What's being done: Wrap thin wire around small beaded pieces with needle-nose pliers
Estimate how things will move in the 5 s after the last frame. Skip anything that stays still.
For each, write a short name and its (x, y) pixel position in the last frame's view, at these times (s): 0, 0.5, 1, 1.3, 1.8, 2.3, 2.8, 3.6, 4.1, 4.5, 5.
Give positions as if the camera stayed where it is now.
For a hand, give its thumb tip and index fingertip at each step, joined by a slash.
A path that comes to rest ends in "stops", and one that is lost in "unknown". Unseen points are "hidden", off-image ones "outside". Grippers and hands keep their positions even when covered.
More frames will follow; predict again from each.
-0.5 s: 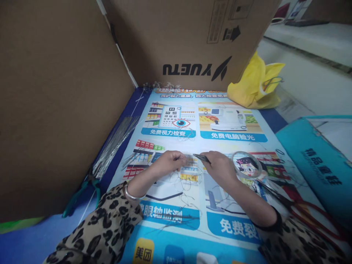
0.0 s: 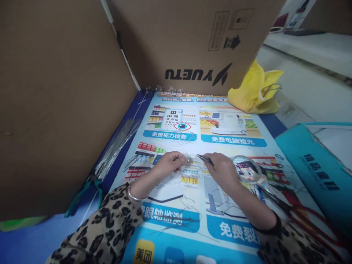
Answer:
dark needle-nose pliers: (206, 159) (202, 163) (200, 165) (199, 168) (198, 169) (198, 171) (199, 169) (198, 171) (199, 172) (199, 171) (200, 168)
small beaded piece with thin wire: (186, 161) (188, 163) (189, 165) (188, 167) (187, 169) (187, 169) (188, 169) (187, 170) (187, 170) (187, 170) (188, 167)
left hand: (186, 160)/(184, 164) (187, 163)/(187, 166) (190, 164)/(187, 168) (189, 167)/(187, 172) (189, 170)/(186, 173) (187, 173)/(186, 175) (188, 172)/(187, 174) (186, 174)/(187, 174) (185, 174)/(187, 175) (185, 174)/(186, 174) (189, 170)/(188, 171)
right hand: (208, 161)/(203, 157) (210, 161)/(205, 155) (208, 162)/(203, 157) (207, 163)/(201, 160) (206, 164)/(201, 162) (203, 164)/(201, 163) (203, 165)/(200, 164) (204, 165)/(202, 164) (201, 166)/(201, 165) (200, 166)/(202, 167) (204, 167)/(201, 165)

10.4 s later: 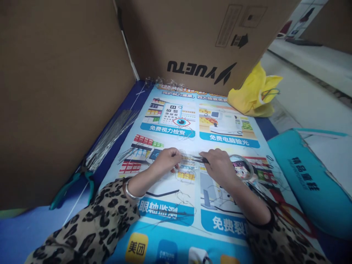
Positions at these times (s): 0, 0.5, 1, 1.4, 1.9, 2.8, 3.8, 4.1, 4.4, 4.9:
small beaded piece with thin wire: (183, 158) (185, 159) (188, 161) (188, 163) (187, 165) (189, 161) stops
left hand: (183, 158)/(181, 160) (185, 158)/(183, 161) (190, 163)/(187, 162) (187, 166)/(190, 166) (189, 168)/(192, 168) (188, 164)/(191, 162) stops

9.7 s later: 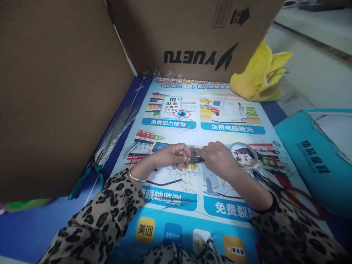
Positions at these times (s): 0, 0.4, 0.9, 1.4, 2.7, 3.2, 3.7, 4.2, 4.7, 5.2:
dark needle-nose pliers: (199, 159) (199, 159) (201, 154) (200, 155) (201, 153) (201, 152) (205, 149) (201, 153) stops
small beaded piece with thin wire: (188, 158) (188, 156) (188, 153) (189, 154) (189, 152) (189, 150) (189, 148) (189, 150) stops
left hand: (191, 161)/(190, 158) (191, 159)/(189, 157) (191, 155)/(189, 152) (190, 155)/(189, 154) (191, 152)/(189, 151) (191, 150)/(188, 150) (187, 151)/(187, 149) (191, 150)/(188, 150) stops
right hand: (206, 154)/(197, 152) (205, 153)/(198, 152) (208, 153)/(198, 146) (208, 150)/(202, 146) (209, 150)/(203, 144) (209, 150)/(200, 144) (210, 151)/(203, 143) (209, 151)/(203, 146) (208, 155)/(199, 145) (207, 154)/(197, 145)

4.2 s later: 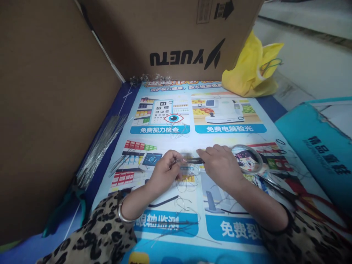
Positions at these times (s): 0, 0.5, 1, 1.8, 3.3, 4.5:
dark needle-nose pliers: (198, 161) (198, 161) (198, 161) (196, 162) (198, 156) (194, 154)
small beaded piece with thin wire: (184, 160) (185, 160) (184, 161) (183, 161) (174, 157) (177, 158)
left hand: (185, 161)/(182, 161) (185, 163)/(182, 160) (185, 162)/(181, 162) (184, 162)/(182, 161) (169, 152)/(171, 153) (173, 158)/(176, 157)
right hand: (206, 158)/(199, 153) (205, 162)/(195, 151) (204, 161)/(193, 151) (205, 159)/(196, 151) (203, 157)/(196, 147) (202, 157)/(194, 147)

